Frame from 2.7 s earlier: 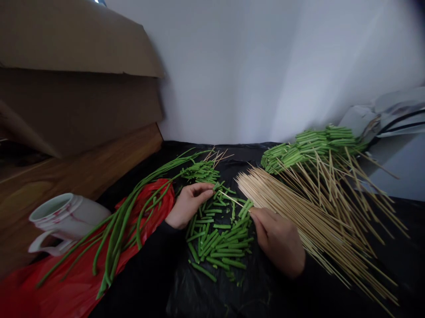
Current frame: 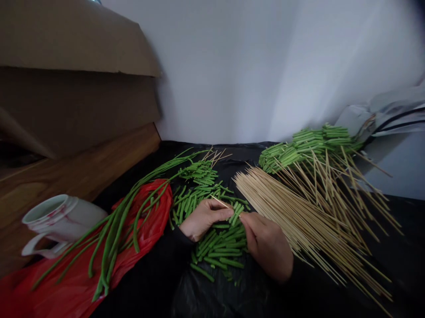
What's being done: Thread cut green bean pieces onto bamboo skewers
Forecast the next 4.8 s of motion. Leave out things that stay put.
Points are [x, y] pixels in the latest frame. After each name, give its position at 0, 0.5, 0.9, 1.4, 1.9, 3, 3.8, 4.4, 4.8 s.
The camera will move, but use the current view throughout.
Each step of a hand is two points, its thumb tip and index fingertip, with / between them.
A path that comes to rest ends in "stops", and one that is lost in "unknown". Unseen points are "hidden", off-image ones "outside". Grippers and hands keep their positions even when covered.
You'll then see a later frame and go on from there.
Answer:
bamboo skewer with green bean pieces: [236, 213] [240, 205] [239, 205] [239, 206] [239, 206] stops
left hand: [235, 214]/[234, 213] [213, 206]/[212, 205] [215, 203]/[220, 200] [216, 205]/[221, 204] [212, 191]/[213, 184] [215, 195]/[216, 189] [215, 195]/[214, 190] [216, 197]/[216, 192] [216, 196]/[215, 195]
right hand: [246, 222]/[239, 226] [254, 215]/[246, 215] [253, 217]/[246, 216] [253, 216]/[245, 217] [253, 217]/[245, 217] [252, 219]/[245, 220] [252, 219]/[245, 221] stops

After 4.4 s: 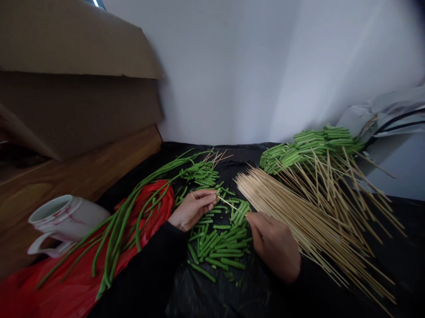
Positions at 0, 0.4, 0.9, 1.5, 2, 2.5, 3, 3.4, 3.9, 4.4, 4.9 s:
cut green bean piece: [218, 192] [218, 191] [220, 194] [219, 192] [221, 194] [234, 205] [239, 204] [238, 206] [236, 207] stops
left hand: [218, 197]/[217, 193] [218, 196]/[217, 196] [221, 198]/[220, 199] [219, 195]/[219, 196] [221, 195]/[221, 198] [228, 201]/[231, 204] [209, 198]/[209, 199] [208, 198]/[208, 200] [215, 193]/[214, 190] [216, 194]/[216, 192] [217, 197]/[218, 195]

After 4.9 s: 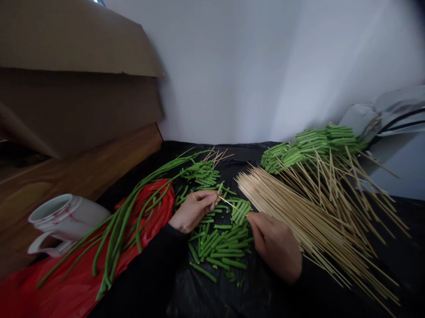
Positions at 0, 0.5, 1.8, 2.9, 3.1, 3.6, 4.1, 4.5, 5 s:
cut green bean piece: [220, 190] [221, 190] [233, 205] stops
left hand: [218, 196]/[219, 195] [220, 195]/[220, 195] [233, 207]/[231, 206] [201, 198]/[203, 193] [202, 194]/[205, 189] [210, 196]/[208, 198] [208, 196]/[207, 198] [216, 195]/[217, 189] [217, 196]/[218, 189]

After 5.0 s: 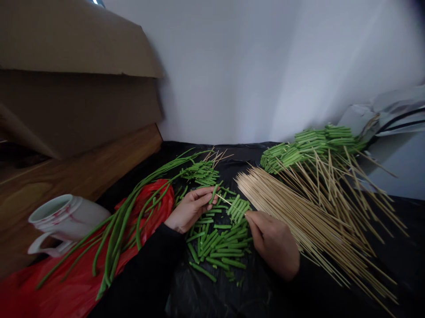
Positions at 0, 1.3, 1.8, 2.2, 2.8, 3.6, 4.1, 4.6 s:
cut green bean piece: [214, 194] [218, 194] [229, 204] [229, 206] [235, 200] [232, 202] stops
left hand: [216, 196]/[218, 189] [217, 196]/[217, 198] [228, 207]/[227, 208] [229, 208]/[228, 210] [213, 197]/[218, 194] [217, 205]/[220, 199] [219, 206]/[219, 202] [207, 200]/[209, 198]

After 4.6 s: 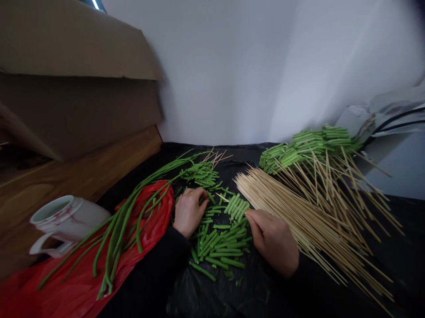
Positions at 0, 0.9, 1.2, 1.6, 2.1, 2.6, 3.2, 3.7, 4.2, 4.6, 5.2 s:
cut green bean piece: hidden [213, 193] [213, 194] [214, 192] [216, 193] [218, 195] [234, 196] [232, 198] [231, 199] [230, 200] [227, 203]
left hand: [207, 200]/[208, 198] [214, 195]/[217, 191] [214, 195]/[216, 192] [214, 196]/[214, 192] [216, 197]/[215, 194] [217, 199]/[217, 198] [208, 190]/[208, 188] [211, 204]/[214, 205] [223, 208]/[225, 208] [214, 194]/[211, 189] [213, 195]/[213, 192]

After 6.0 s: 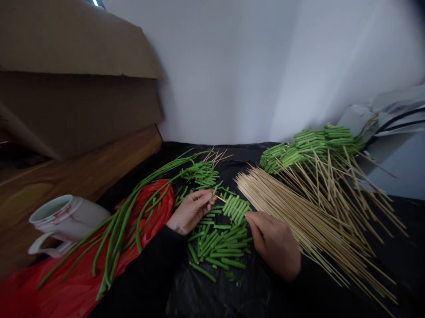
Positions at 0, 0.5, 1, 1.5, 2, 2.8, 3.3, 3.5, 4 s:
cut green bean piece: [214, 193] [217, 193] [217, 192] [217, 195] [219, 197] [224, 203] [227, 200] stops
left hand: [214, 195]/[215, 194] [217, 197]/[217, 196] [216, 198]/[215, 195] [217, 200]/[216, 197] [219, 201]/[217, 198] [219, 197]/[222, 200] [211, 205]/[212, 206] [216, 208]/[216, 208] [219, 213]/[220, 211]

